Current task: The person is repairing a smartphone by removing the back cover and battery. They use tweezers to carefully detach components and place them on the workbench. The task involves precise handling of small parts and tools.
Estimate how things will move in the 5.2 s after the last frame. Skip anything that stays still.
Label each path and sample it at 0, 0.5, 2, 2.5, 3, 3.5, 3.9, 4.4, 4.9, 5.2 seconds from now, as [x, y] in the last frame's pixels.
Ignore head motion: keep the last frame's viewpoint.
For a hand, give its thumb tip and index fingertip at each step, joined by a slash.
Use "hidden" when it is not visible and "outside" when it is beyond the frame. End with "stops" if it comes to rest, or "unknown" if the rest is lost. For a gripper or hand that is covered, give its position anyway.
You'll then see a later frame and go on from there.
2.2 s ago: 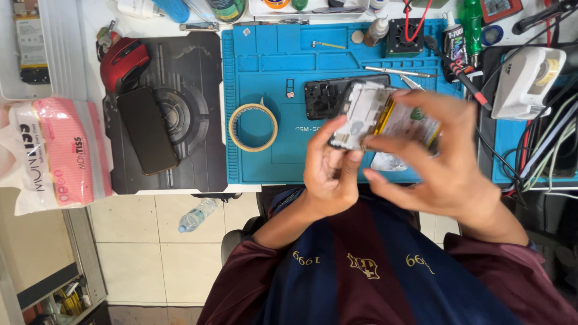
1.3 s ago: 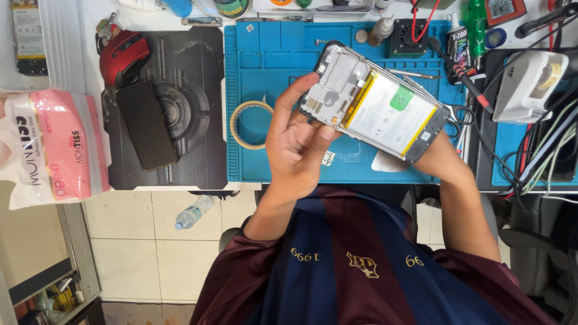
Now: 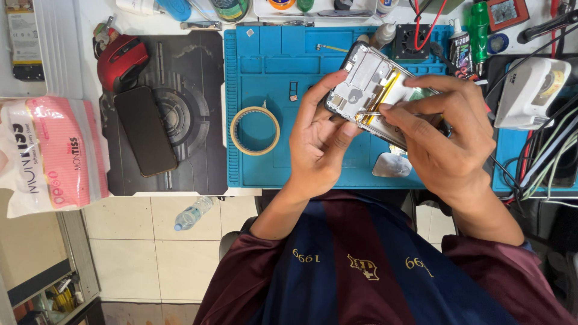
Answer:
opened smartphone with exposed battery: [388, 99] [386, 101] [383, 107] [384, 111] [384, 113] [386, 113] [385, 114] [385, 114] [390, 121] [390, 121]
curved metal tweezers: [390, 115] [389, 119] [390, 132] [391, 135] [392, 137] [397, 136] [397, 136] [397, 139] [401, 149] [402, 149]
left hand: [356, 125]/[339, 78] [355, 127]/[335, 83] [351, 140]/[334, 95] [351, 141]/[335, 99] [351, 143]/[338, 101] [352, 143]/[340, 104] [353, 142]/[339, 103] [351, 142]/[339, 103] [352, 148]/[344, 108] [353, 149]/[345, 108]
right hand: [398, 111]/[386, 105] [394, 113]/[377, 105] [396, 128]/[380, 119] [393, 134]/[373, 123] [400, 139]/[373, 124] [398, 141]/[372, 124] [388, 135]/[374, 125] [393, 147]/[371, 126] [401, 150]/[377, 132] [392, 145]/[381, 134]

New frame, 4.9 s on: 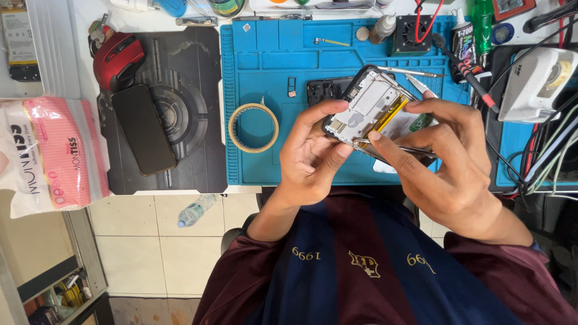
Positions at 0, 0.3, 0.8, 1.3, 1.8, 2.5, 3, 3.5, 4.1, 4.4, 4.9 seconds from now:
opened smartphone with exposed battery: [387, 119] [386, 119] [385, 115] [380, 109] [379, 110] [377, 108] [376, 107] [377, 107] [375, 107] [375, 108] [377, 122]
curved metal tweezers: [397, 148] [399, 148] [393, 165] [406, 155] [405, 156] [403, 149] [400, 148] [399, 149] [395, 154] [398, 155] [412, 162]
left hand: [348, 147]/[339, 106] [349, 148]/[340, 106] [351, 144]/[342, 107] [353, 145]/[346, 111] [355, 147]/[354, 114] [360, 149]/[359, 117] [361, 148]/[361, 116] [361, 148]/[363, 117] [360, 148]/[362, 115] [358, 148]/[357, 113] [352, 150]/[345, 108]
right hand: [398, 148]/[372, 131] [388, 144]/[376, 134] [366, 144]/[366, 127] [371, 152]/[368, 132] [372, 154]/[370, 134] [372, 151]/[368, 137] [373, 151]/[369, 135] [374, 150]/[371, 134] [370, 154]/[369, 135] [378, 149]/[368, 135] [379, 144]/[375, 129]

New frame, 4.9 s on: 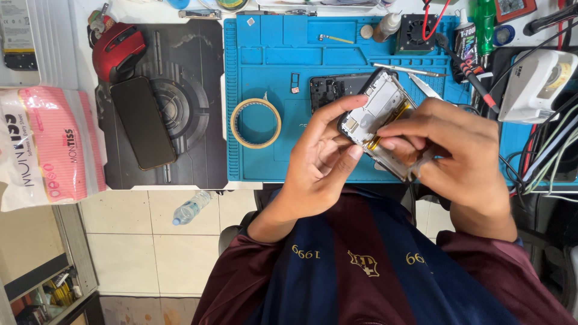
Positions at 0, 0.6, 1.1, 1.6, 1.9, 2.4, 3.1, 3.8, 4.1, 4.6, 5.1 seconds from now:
opened smartphone with exposed battery: [388, 120] [389, 117] [389, 117] [384, 112] [384, 110] [382, 106] [385, 106] [391, 117] [388, 113] [386, 110] [385, 108]
curved metal tweezers: [422, 161] [410, 170] [404, 171] [411, 158] [406, 152] [404, 144] [407, 146] [431, 148] [431, 151] [417, 146] [415, 144]
left hand: [362, 148]/[357, 105] [362, 146]/[356, 100] [362, 147]/[356, 100] [363, 153]/[364, 107] [366, 150]/[368, 110] [370, 145]/[378, 114] [373, 145]/[380, 114] [377, 147]/[378, 111] [376, 150]/[378, 112] stops
right hand: [388, 142]/[386, 127] [373, 152]/[374, 132] [370, 153]/[372, 132] [406, 149]/[380, 138] [390, 155]/[377, 137] [387, 153]/[384, 134] [386, 154]/[388, 135] [399, 150]/[396, 137] [389, 156]/[384, 132] [388, 160]/[388, 138] [390, 157]/[388, 137]

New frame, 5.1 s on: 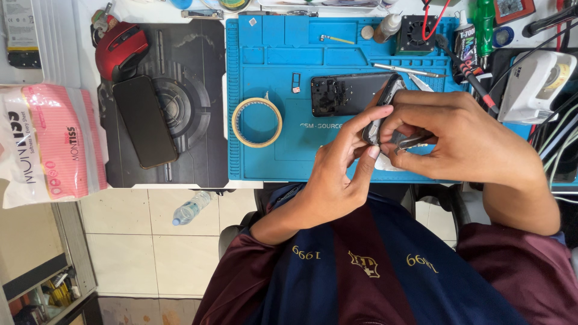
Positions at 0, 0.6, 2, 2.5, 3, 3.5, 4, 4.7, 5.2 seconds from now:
opened smartphone with exposed battery: [385, 107] [389, 106] [406, 126] [406, 130] [410, 134] [404, 134] [393, 140] [399, 136] [396, 132]
curved metal tweezers: [415, 142] [413, 151] [428, 175] [409, 187] [411, 195] [405, 195] [432, 165] [396, 162] [386, 153]
left hand: [379, 149]/[383, 111] [378, 149]/[382, 109] [378, 151]/[380, 106] [377, 154]/[381, 104] [378, 163]/[381, 116] [373, 151]/[371, 112] [369, 150]/[363, 121] [367, 152]/[356, 126] [366, 148]/[352, 122]
right hand: [390, 156]/[388, 136] [384, 162]/[385, 141] [386, 170]/[390, 143] [383, 168]/[389, 147] [387, 169]/[388, 152] [386, 173]/[381, 151] [421, 168]/[423, 134] [390, 164]/[396, 151] [386, 156]/[391, 144]

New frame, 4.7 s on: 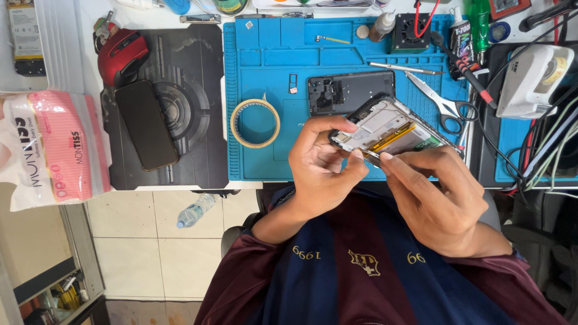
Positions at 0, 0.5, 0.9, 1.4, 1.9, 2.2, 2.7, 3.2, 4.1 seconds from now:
opened smartphone with exposed battery: [392, 135] [390, 132] [387, 129] [386, 129] [385, 126] [390, 124] [394, 129] [393, 125] [392, 111]
curved metal tweezers: [388, 162] [379, 153] [377, 151] [374, 150] [378, 151] [382, 151] [387, 154] [420, 148] [430, 105]
left hand: [361, 152]/[349, 126] [360, 148]/[346, 123] [357, 147]/[339, 124] [356, 149]/[342, 126] [344, 162]/[340, 121] [356, 156]/[348, 116] [361, 156]/[355, 120] [362, 148]/[349, 107] [370, 136]/[351, 91]
right hand: [383, 163]/[387, 150] [379, 155]/[383, 143] [380, 158]/[383, 142] [376, 154]/[378, 142] [384, 157]/[384, 141] [388, 157]/[389, 140] [392, 160]/[396, 143] [389, 166]/[414, 126] [388, 148]/[406, 85]

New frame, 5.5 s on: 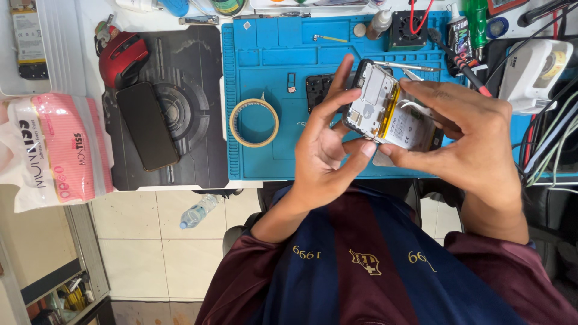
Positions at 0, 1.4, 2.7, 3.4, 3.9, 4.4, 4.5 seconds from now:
opened smartphone with exposed battery: [392, 108] [393, 134] [394, 136] [397, 138] [398, 134] [400, 128] [402, 129]
curved metal tweezers: [423, 110] [422, 126] [419, 129] [421, 123] [424, 121] [441, 121] [442, 121]
left hand: [371, 144]/[356, 95] [381, 161]/[350, 93] [381, 167]/[350, 95] [384, 167]/[353, 95] [384, 162]/[351, 86] [374, 146]/[342, 79] [376, 146]/[342, 79]
right hand: [386, 144]/[407, 79] [401, 174]/[400, 100] [405, 173]/[396, 108] [413, 175]/[398, 108] [403, 173]/[398, 104] [421, 170]/[421, 106] [421, 169]/[423, 105]

